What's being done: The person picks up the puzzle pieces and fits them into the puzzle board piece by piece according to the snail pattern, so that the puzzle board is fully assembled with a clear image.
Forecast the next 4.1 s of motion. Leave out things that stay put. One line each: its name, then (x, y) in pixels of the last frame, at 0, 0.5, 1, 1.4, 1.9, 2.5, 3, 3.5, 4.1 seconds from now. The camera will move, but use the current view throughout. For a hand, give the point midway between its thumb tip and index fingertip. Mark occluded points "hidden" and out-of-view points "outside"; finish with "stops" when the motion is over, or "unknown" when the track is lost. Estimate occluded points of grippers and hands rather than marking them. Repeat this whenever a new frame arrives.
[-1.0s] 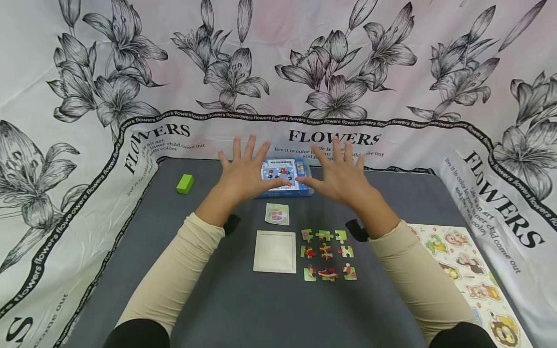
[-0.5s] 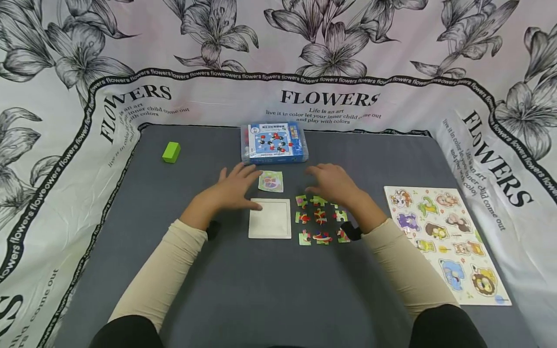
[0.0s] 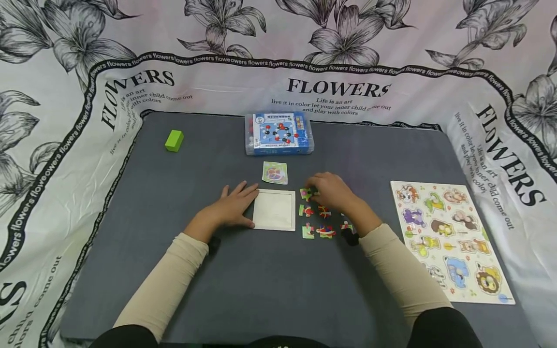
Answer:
green corner puzzle piece with pink spot: (305, 193) (302, 191) (268, 197) stops
green edge puzzle piece: (323, 195) (323, 195) (323, 195) (323, 195) (323, 195) (322, 194) (293, 194) (276, 196) (277, 196)
right hand: (312, 193) (307, 191) (274, 199) (271, 197) (302, 189) (324, 195) (295, 195) (279, 199) (286, 198)

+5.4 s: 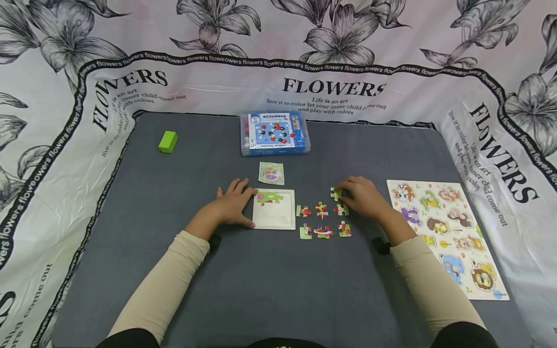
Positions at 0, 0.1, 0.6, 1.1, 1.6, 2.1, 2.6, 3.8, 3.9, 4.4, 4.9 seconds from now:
green corner puzzle piece: (336, 193) (334, 191) (294, 197) (287, 197) stops
green and red edge puzzle piece: (303, 211) (303, 211) (303, 211) (303, 211) (303, 211) (303, 211) (303, 211) (271, 206) (266, 207) stops
right hand: (340, 193) (338, 192) (301, 197) (291, 201) (290, 201) (290, 201) (295, 199) (275, 207) (270, 207) stops

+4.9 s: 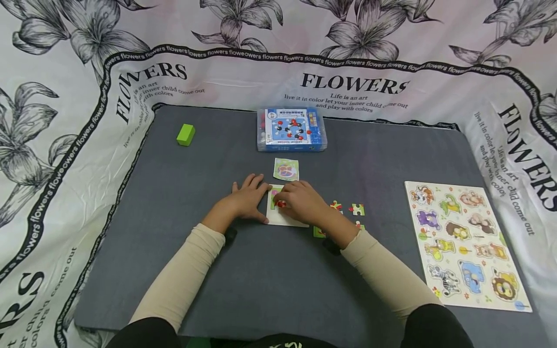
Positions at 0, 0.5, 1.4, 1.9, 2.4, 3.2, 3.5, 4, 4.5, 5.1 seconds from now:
red center puzzle piece: (336, 206) (336, 207) (336, 209) (327, 208) (291, 205) stops
green edge puzzle piece with red-white tab: (357, 209) (357, 209) (357, 209) (357, 209) (357, 209) (357, 209) (357, 209) (357, 209) (358, 209) (319, 206)
right hand: (282, 205) (312, 202) (342, 211) (332, 209) (298, 207) (293, 207) (294, 207) (344, 202) (360, 209) (324, 207)

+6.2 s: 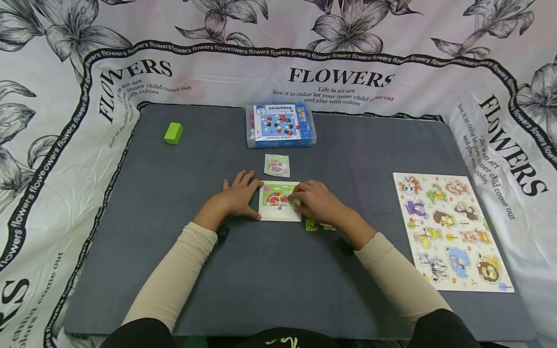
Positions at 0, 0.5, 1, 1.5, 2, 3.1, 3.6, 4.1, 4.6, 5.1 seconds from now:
pale green corner puzzle piece: (311, 224) (311, 224) (311, 224) (285, 213) (268, 210) stops
red, white and green edge puzzle piece: (328, 227) hidden hidden hidden hidden hidden (330, 223) (317, 218) (282, 212) (281, 211)
right hand: (296, 204) (312, 220) (314, 225) (290, 215) (274, 212) (313, 214) (334, 224) (322, 220) (288, 215) (286, 213)

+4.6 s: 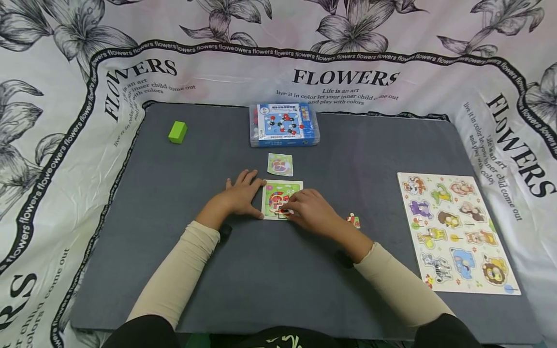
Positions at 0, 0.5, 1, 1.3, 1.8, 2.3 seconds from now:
green and red corner puzzle piece: (353, 221) (353, 221) (353, 221) (353, 221) (353, 220) (313, 215)
right hand: (290, 214) (288, 212) (313, 210) (345, 217) (354, 220) (316, 218)

